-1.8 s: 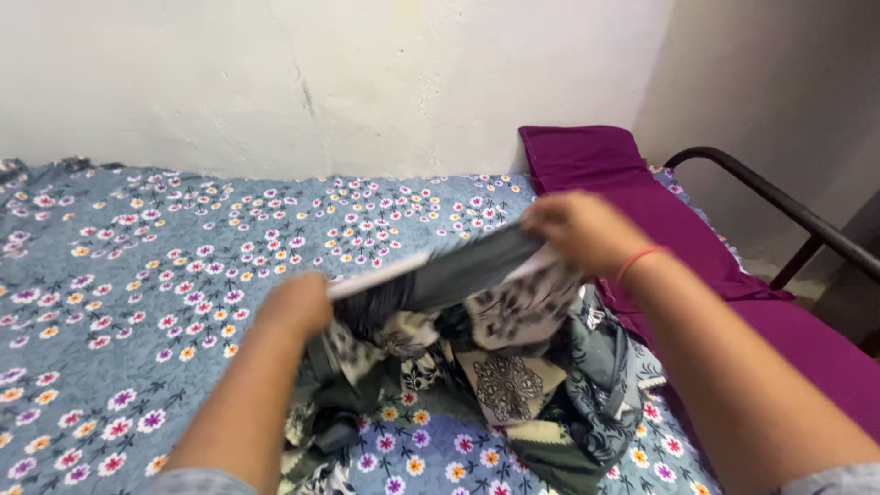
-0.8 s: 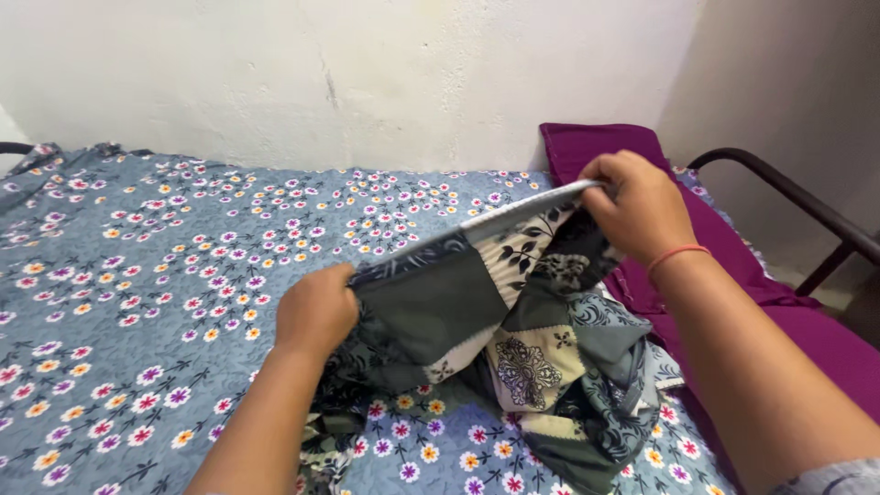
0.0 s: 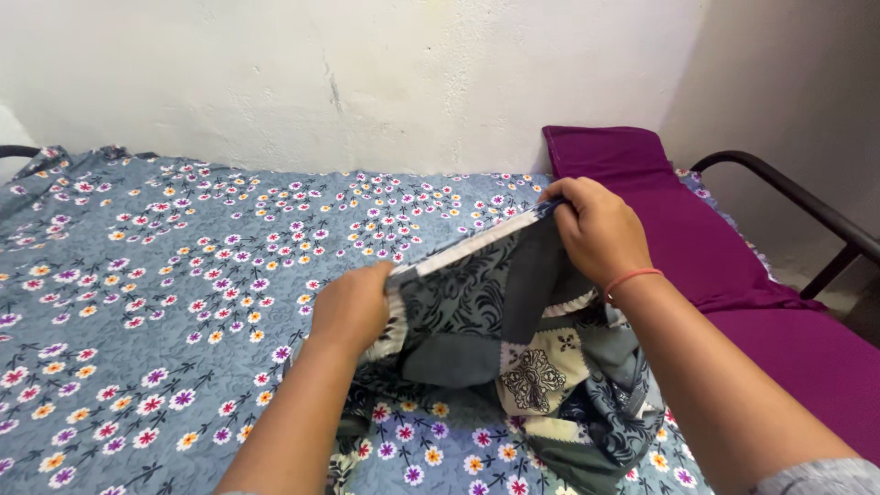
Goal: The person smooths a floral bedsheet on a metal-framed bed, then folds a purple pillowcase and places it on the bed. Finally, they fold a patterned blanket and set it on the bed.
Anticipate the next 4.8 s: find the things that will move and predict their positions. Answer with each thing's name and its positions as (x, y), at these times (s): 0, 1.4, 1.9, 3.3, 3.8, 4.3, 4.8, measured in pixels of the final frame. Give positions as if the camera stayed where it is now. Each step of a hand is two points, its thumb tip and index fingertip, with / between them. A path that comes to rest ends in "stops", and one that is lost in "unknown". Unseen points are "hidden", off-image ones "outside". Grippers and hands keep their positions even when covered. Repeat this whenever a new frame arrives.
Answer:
grey patchwork patterned blanket: (495, 344) (468, 342) (475, 339) (469, 360) (472, 347) (475, 345) (471, 355)
left hand: (376, 288)/(391, 264) (433, 252)/(441, 227) (424, 262)/(398, 201) (460, 320)/(459, 253) (429, 286)/(399, 220) (405, 254)/(402, 225) (416, 260)/(420, 248)
right hand: (564, 206)/(551, 199) (457, 256)/(449, 236) (501, 264)/(503, 257) (500, 295)/(477, 280) (545, 262)/(533, 247) (533, 263)/(526, 244) (514, 285)/(515, 275)

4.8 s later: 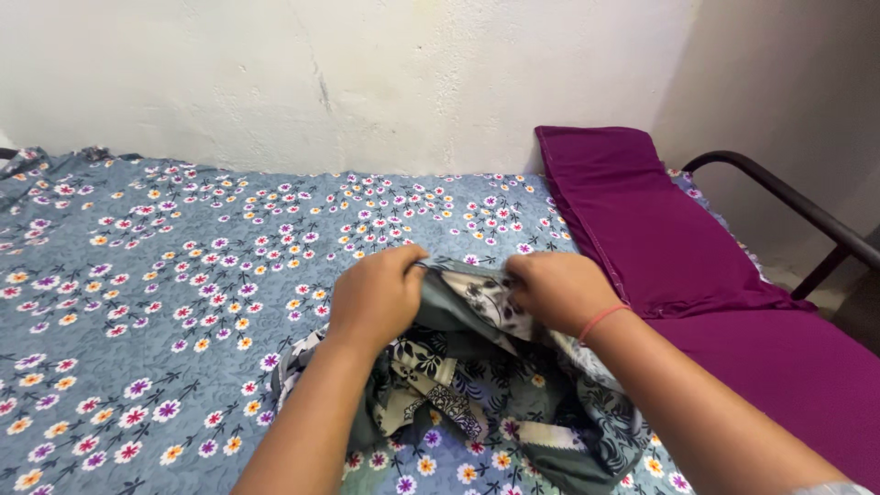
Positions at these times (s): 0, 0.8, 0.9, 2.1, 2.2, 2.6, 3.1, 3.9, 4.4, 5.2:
grey patchwork patterned blanket: (474, 360) (461, 361) (458, 362) (438, 354) (437, 353) (441, 291) (388, 331) (393, 322) (405, 323) (399, 329)
left hand: (419, 265)/(422, 253) (440, 291)/(440, 287) (442, 300)/(434, 294) (397, 357)/(390, 342) (400, 345)/(393, 336) (398, 270)/(347, 241) (449, 286)/(439, 290) (457, 293)/(448, 318) (466, 302)/(459, 312) (465, 315)/(469, 291)
right hand: (517, 289)/(518, 279) (486, 330)/(481, 281) (497, 345)/(483, 287) (483, 353)/(497, 342) (482, 346)/(494, 337) (479, 255)/(524, 198) (461, 300)/(456, 270) (490, 284)/(497, 283) (480, 303)/(482, 306) (479, 328)/(475, 307)

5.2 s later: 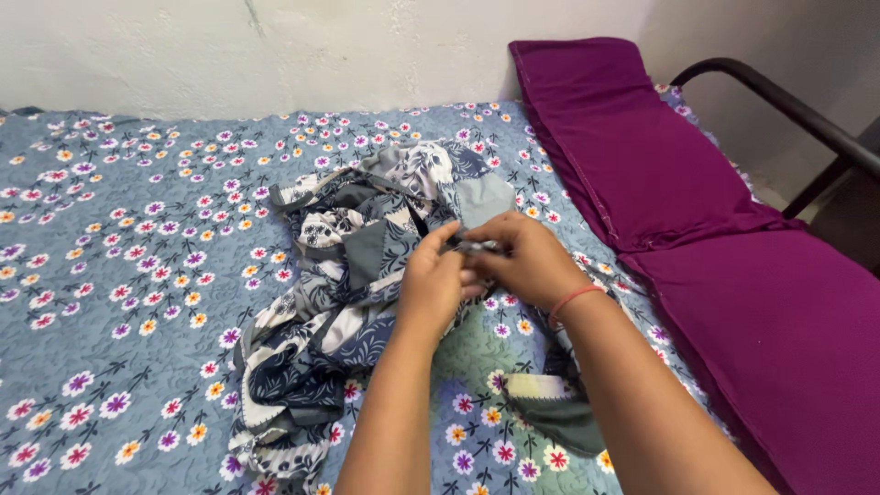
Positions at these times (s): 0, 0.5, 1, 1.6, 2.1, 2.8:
grey patchwork patterned blanket: (385, 275) (397, 272) (424, 284) (463, 272) (485, 268) (494, 248)
left hand: (459, 252)/(462, 223) (501, 264)/(493, 247) (525, 274)/(499, 245) (474, 232)/(460, 221) (480, 260)/(476, 249) (498, 257)/(486, 228)
right hand: (478, 264)/(470, 240) (532, 259)/(517, 249) (599, 252)/(583, 245) (811, 225)/(799, 210) (796, 231)/(770, 227) (804, 217)/(785, 207)

